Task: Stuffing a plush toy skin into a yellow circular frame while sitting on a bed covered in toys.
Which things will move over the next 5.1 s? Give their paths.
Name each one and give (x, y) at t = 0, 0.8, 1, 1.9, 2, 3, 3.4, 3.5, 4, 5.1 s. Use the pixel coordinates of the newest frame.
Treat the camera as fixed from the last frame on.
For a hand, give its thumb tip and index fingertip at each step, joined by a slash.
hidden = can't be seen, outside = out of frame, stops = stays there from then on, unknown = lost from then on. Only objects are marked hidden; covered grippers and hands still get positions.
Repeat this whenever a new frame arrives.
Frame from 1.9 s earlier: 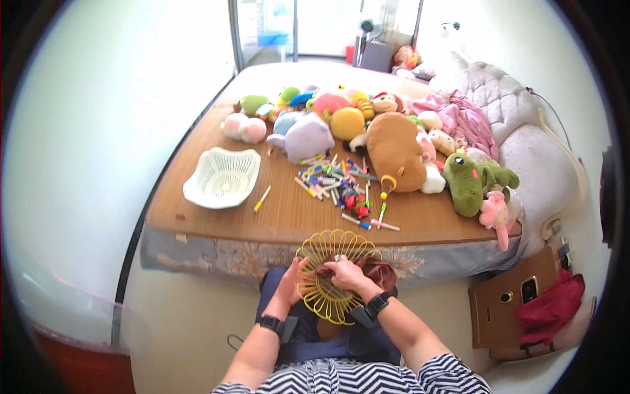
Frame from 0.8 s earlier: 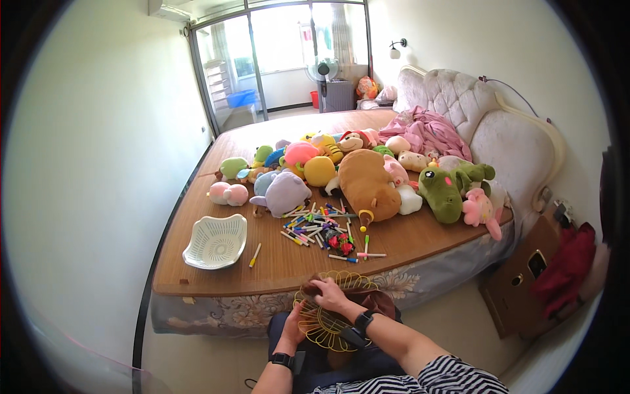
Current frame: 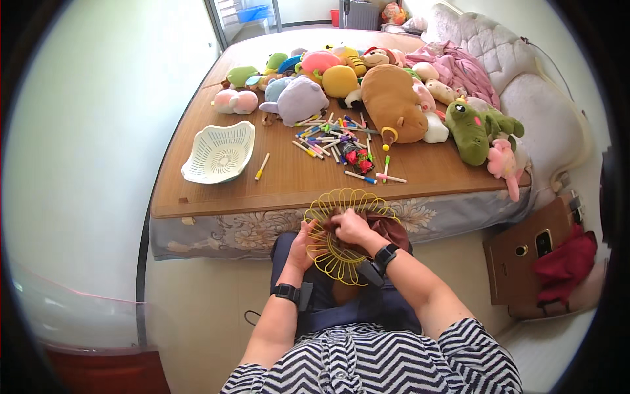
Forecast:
yellow wire basket: (348, 236) (346, 237) (345, 236) (350, 235) (351, 236) (347, 238) (343, 237) (344, 237) (336, 226) (341, 236)
brown cloth: (377, 230) (383, 230) (378, 226) (367, 234) (368, 235) (372, 236) (373, 236) (373, 235) (364, 234) (367, 243)
left hand: (301, 222)/(318, 220) (305, 224)/(315, 221) (301, 224)/(316, 220) (288, 224)/(315, 218) (290, 224)/(317, 219) (285, 224)/(316, 224) (303, 230)/(315, 226) (303, 233)/(313, 223) (286, 229)/(304, 220) (298, 229)/(311, 221)
right hand: (335, 230)/(331, 221) (359, 243)/(349, 236) (338, 226)/(330, 211) (314, 237)/(303, 217) (316, 239)/(304, 220) (329, 247)/(314, 232) (335, 240)/(328, 221) (335, 237)/(332, 216) (323, 228)/(326, 205) (329, 229)/(328, 223)

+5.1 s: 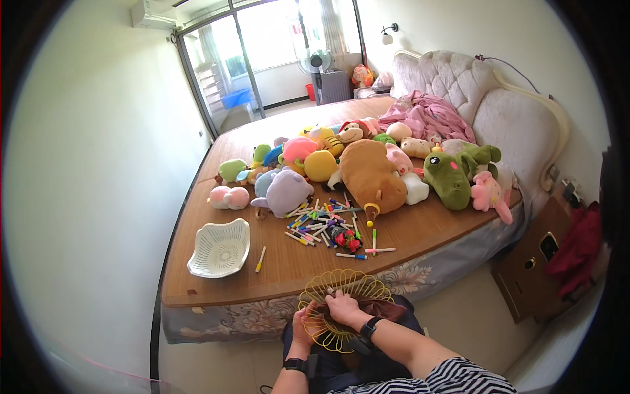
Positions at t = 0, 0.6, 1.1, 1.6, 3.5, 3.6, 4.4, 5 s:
right hand: (333, 305)/(331, 299) (320, 309)/(317, 286) (327, 295)/(321, 283) (335, 310)/(329, 296) (353, 310)/(350, 300) (354, 307)/(349, 295) (339, 311)/(330, 300) (345, 316)/(338, 309)

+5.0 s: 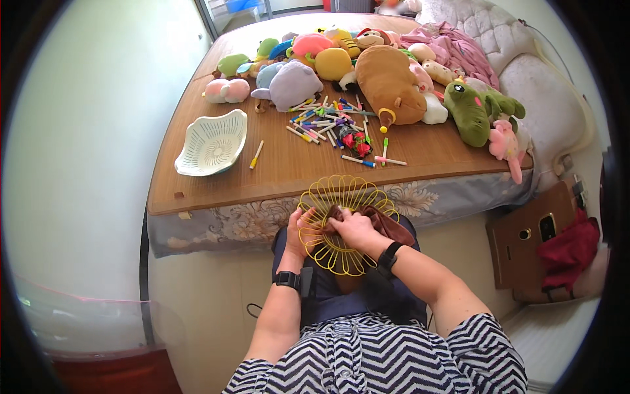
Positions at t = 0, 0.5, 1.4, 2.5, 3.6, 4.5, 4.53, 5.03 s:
left hand: (298, 208)/(319, 208) (291, 209)/(312, 207) (294, 205)/(319, 206) (290, 205)/(314, 207) stops
right hand: (343, 228)/(335, 220) (318, 234)/(306, 215) (333, 236)/(321, 222) (308, 233)/(307, 223) (309, 229)/(306, 222) (310, 232)/(307, 223) (308, 234)/(305, 227) (318, 233)/(311, 227)

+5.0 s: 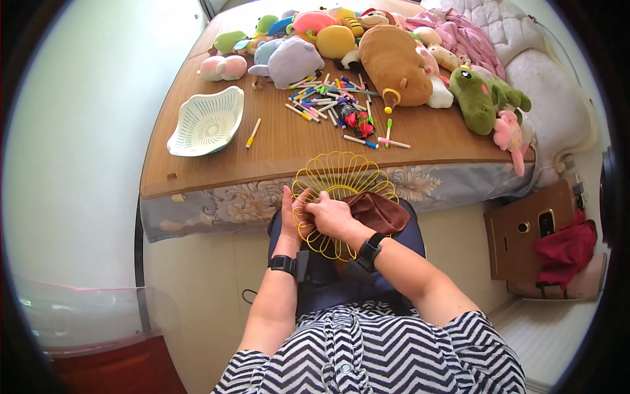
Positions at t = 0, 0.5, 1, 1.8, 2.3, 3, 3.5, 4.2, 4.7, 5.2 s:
right hand: (313, 217)/(306, 211) (306, 215)/(300, 211) (327, 212)/(321, 208) (311, 228)/(304, 223) (304, 239)/(302, 230) (304, 237)/(303, 229) (313, 222)/(309, 212) (318, 228)/(311, 225) (324, 228)/(316, 225) (321, 232)/(314, 232)

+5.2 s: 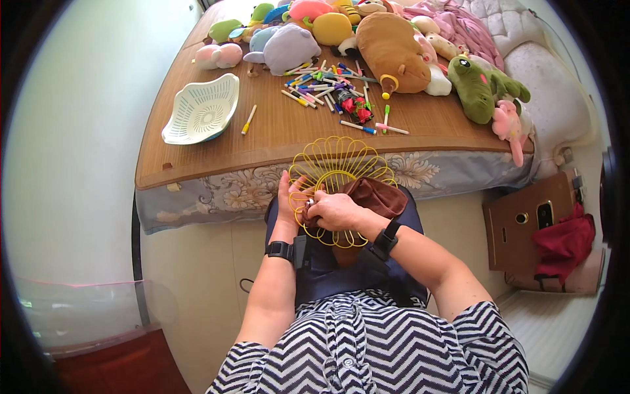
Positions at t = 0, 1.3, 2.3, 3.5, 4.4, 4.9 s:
right hand: (322, 218)/(315, 217) (324, 203)/(320, 198) (311, 205)/(303, 201) (327, 210)/(321, 207) (325, 208)/(320, 203) (332, 194)/(328, 186)

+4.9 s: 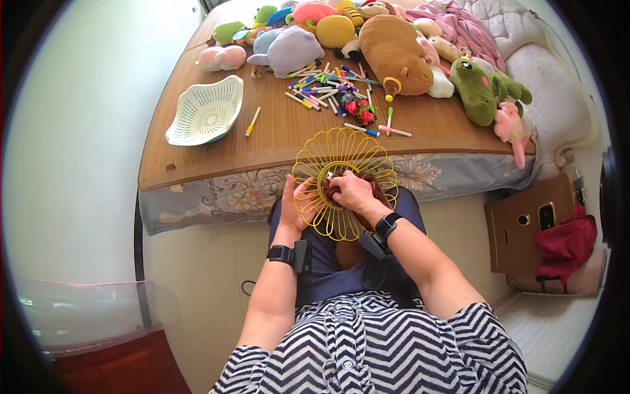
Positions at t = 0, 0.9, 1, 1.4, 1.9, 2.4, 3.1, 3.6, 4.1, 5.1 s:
brown cloth: (365, 190) (367, 191) (361, 192) (361, 184) (356, 193) (359, 193) (357, 194) (352, 198) (353, 201) (353, 163)
left hand: (289, 176)/(315, 177) (292, 174)/(318, 178) (291, 174)/(317, 177) (276, 181)/(310, 175) (300, 181)/(311, 171) (292, 177)/(311, 173) stops
right hand: (335, 196)/(330, 189) (341, 214)/(334, 211) (338, 219)/(331, 216) (343, 194)/(338, 187) (332, 213)/(325, 210) (336, 214)/(331, 210) (333, 215)/(327, 212) (317, 222)/(311, 214) (340, 237)/(335, 230) (348, 164)/(352, 157)

